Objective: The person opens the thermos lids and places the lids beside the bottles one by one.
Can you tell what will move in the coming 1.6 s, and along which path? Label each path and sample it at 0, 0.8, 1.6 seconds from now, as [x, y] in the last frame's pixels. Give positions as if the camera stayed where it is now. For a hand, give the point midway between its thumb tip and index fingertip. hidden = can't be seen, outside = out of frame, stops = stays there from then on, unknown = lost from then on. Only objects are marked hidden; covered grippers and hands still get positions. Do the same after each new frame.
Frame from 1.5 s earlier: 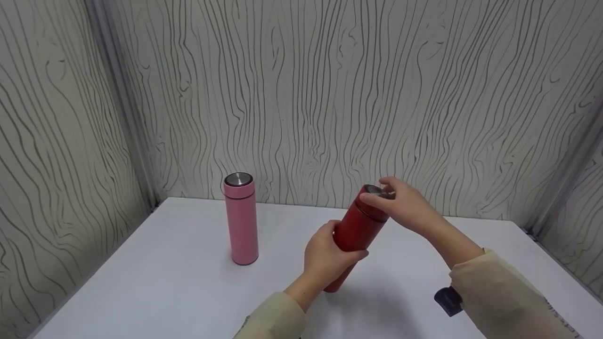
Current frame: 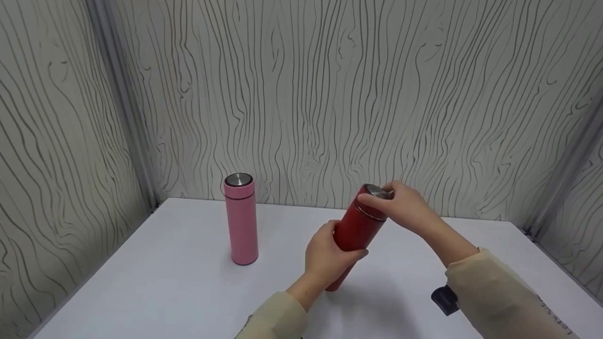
red thermos lid: [374, 198] [373, 197] [381, 187]
right hand: [377, 204] [376, 203] [385, 191]

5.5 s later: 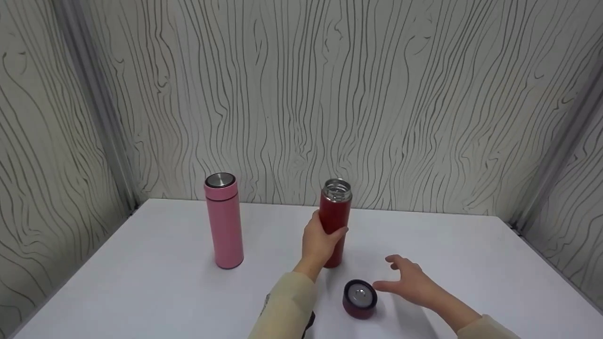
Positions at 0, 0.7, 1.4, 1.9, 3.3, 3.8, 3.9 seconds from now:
left hand: [343, 226] [331, 225] [313, 235] [302, 239] [231, 231] stops
right hand: [386, 280] [379, 270] [363, 258] [351, 256] [337, 258] stops

